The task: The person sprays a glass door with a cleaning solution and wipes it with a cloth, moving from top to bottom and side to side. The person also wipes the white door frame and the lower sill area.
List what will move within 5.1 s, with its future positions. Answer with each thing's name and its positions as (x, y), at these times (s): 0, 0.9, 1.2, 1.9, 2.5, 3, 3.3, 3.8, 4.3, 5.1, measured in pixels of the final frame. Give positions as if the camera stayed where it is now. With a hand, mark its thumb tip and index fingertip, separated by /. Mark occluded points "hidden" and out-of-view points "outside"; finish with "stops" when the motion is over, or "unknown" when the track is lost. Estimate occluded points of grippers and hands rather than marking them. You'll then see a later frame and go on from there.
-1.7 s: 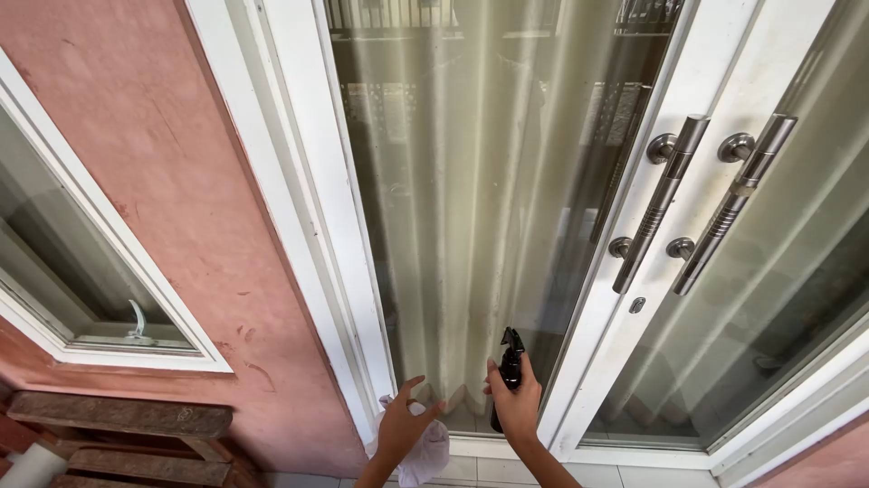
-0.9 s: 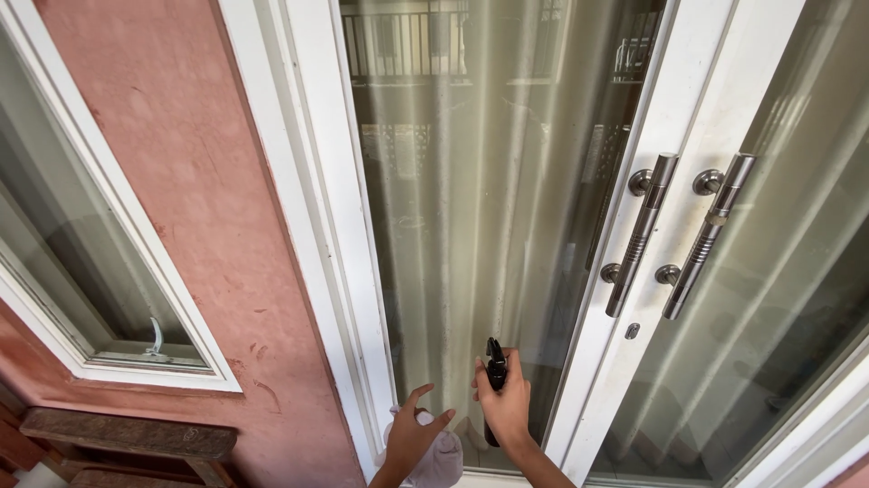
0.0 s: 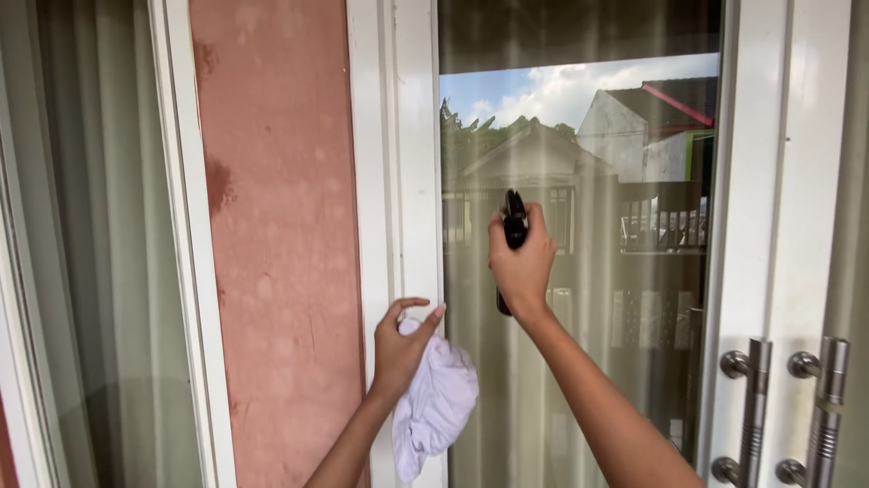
dark spray bottle: (512, 252) (472, 148) (485, 157) (566, 172) (644, 159) (552, 192) (523, 212) (528, 223) (581, 229) (646, 235)
pale lilac cloth: (433, 396) (417, 306) (421, 313) (469, 313) (529, 293) (493, 305) (470, 292) (465, 290) (515, 292) (563, 290)
left hand: (441, 307)/(428, 301) (414, 218)/(402, 216) (416, 223)/(405, 222) (467, 227)/(456, 225) (531, 217)/(520, 216) (488, 228)/(477, 229) (456, 216)/(448, 220) (450, 212)/(442, 217) (509, 214)/(501, 218) (557, 215)/(549, 220)
right hand: (498, 215)/(501, 215) (462, 110)/(469, 114) (476, 121)/(484, 127) (562, 138)/(569, 143) (650, 125)/(652, 138) (540, 167)/(548, 169) (513, 188)/(521, 188) (521, 200)/(526, 210) (577, 205)/(581, 216) (638, 210)/(639, 209)

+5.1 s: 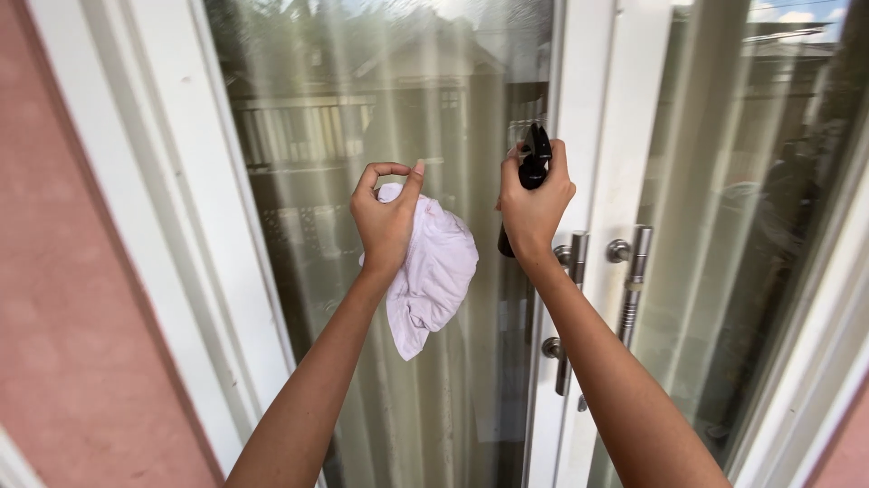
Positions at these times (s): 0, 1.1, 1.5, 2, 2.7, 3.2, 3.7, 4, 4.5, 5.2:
dark spray bottle: (525, 190) (289, 258) (253, 255) (226, 237) (232, 231) (248, 210) (251, 192) (241, 180) (230, 171) (208, 115)
pale lilac cloth: (430, 268) (289, 392) (269, 384) (265, 373) (353, 345) (399, 234) (455, 167) (471, 171) (507, 107) outside
left hand: (415, 165)/(405, 173) (317, 305)/(276, 261) (286, 279)/(274, 273) (259, 258)/(246, 248) (261, 238)/(251, 235) (275, 219)/(264, 218) (270, 196)/(266, 204) (263, 187)/(255, 197) (248, 174)/(240, 187) (226, 117)/(219, 136)
right hand: (517, 156)/(518, 154) (265, 241)/(268, 220) (278, 265)/(287, 237) (302, 312)/(304, 338) (361, 299)/(368, 296) (412, 190)/(438, 195) (442, 116)/(436, 113) (427, 169)/(468, 125) (468, 105)/(515, 56) outside

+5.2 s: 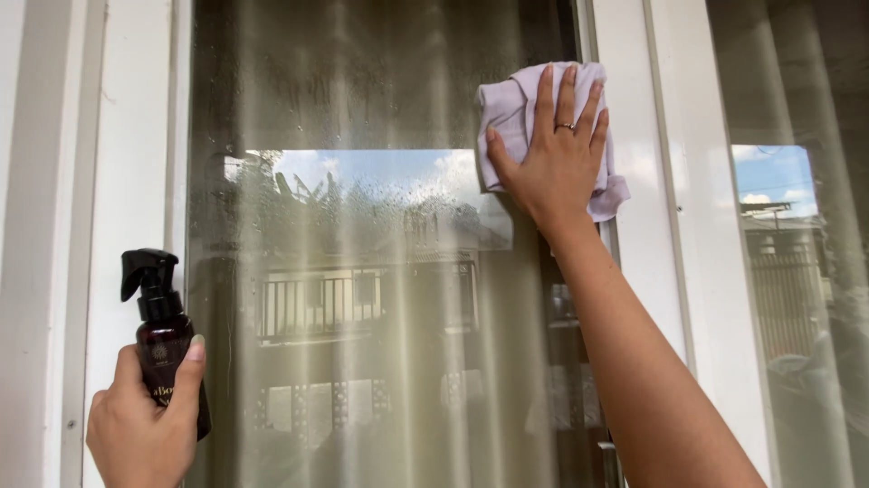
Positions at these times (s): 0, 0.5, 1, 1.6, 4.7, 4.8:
dark spray bottle: (167, 347) (199, 176) (178, 168) (188, 174) (245, 211) (243, 210)
pale lilac cloth: (547, 138) (542, 81) (564, 156) (565, 241) (525, 174) (469, 170)
left hand: (192, 348)/(175, 375) (224, 183)/(207, 209) (189, 167)/(201, 184) (199, 172)/(214, 182) (234, 202)/(263, 205) (232, 203)/(263, 204)
right hand: (491, 130)/(552, 68) (491, 69)/(539, 15) (511, 165)/(553, 100) (511, 240)/(557, 179) (460, 128)/(513, 116) (436, 163)/(490, 144)

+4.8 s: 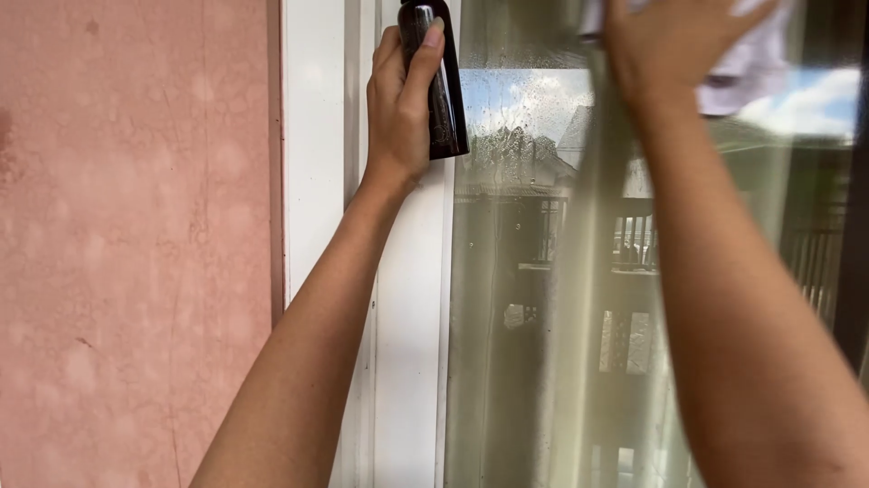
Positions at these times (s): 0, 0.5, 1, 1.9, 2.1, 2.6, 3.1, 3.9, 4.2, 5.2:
dark spray bottle: (434, 57) (438, 75) (439, 70) (452, 77) (450, 77) (438, 88) (456, 99) (444, 103) (443, 102) (450, 80)
pale lilac cloth: (706, 41) (563, 81) (554, 174) (575, 201) (526, 210) (853, 241) (710, 259) (798, 290) outside (536, 182)
left hand: (432, 41)/(452, 55) (432, 44)/(452, 31) (439, 42)/(454, 33) (456, 46)/(462, 10) (449, 47)/(459, 20) (437, 58)/(440, 32) (454, 67)/(459, 60) (441, 63)/(443, 69) (440, 63)/(444, 61) (446, 59)/(457, 46)
right hand: (663, 26)/(752, 0) (461, 46)/outside (472, 171)/(508, 114) (499, 175)/(561, 127) (456, 204)/(496, 148) (767, 222)/(837, 174) (638, 221)/(703, 187) (710, 293)/(752, 243) (794, 298)/(862, 257) (466, 176)/(497, 120)

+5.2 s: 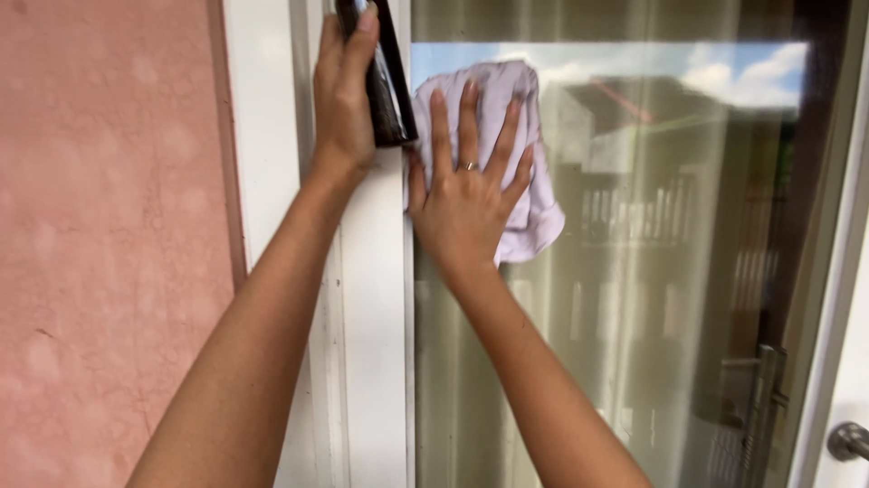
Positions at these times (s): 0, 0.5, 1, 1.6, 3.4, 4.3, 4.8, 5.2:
dark spray bottle: (379, 49) (370, 28) (367, 36) (329, 32) (358, 64) outside outside (327, 35)
pale lilac cloth: (483, 159) outside outside outside hidden outside outside outside
left hand: (369, 25)/(385, 11) (374, 12)/(398, 40) (377, 26)/(388, 38) (342, 17)/(347, 47) (368, 49)/(381, 74) outside outside (336, 21)/(336, 22)
right hand: (413, 154)/(438, 94) outside outside outside unknown

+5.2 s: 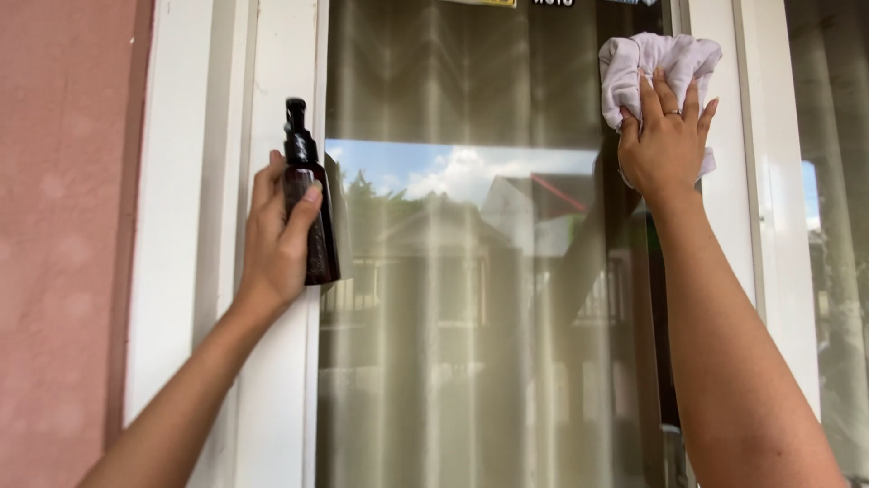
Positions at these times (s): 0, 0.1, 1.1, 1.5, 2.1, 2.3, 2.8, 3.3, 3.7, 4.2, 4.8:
dark spray bottle: (308, 194) (313, 219) (315, 314) (321, 313) (290, 323) (293, 325) (300, 323) (324, 310) (332, 299) (318, 299) (322, 298)
pale lilac cloth: (659, 98) (660, 116) (395, 171) (401, 207) (566, 208) (666, 216) (696, 280) (485, 280) (413, 320) (579, 306) (715, 382)
left hand: (315, 188)/(318, 180) (319, 212)/(325, 209) (315, 311)/(336, 295) (316, 313)/(321, 282) (289, 321)/(304, 307) (292, 324)/(298, 300) (305, 325)/(320, 325) (326, 313)/(341, 298) (335, 300)/(349, 285) (324, 299)/(335, 288) (325, 302)/(338, 296)
right hand: (627, 113)/(644, 73) (630, 134)/(647, 93) (367, 199)/(365, 148) (337, 197)/(363, 184) (513, 183)/(513, 148) (623, 198)/(621, 153) (672, 259)/(678, 220) (465, 275)/(453, 226) (376, 312)/(359, 275) (540, 295)/(529, 262) (665, 364)/(675, 332)

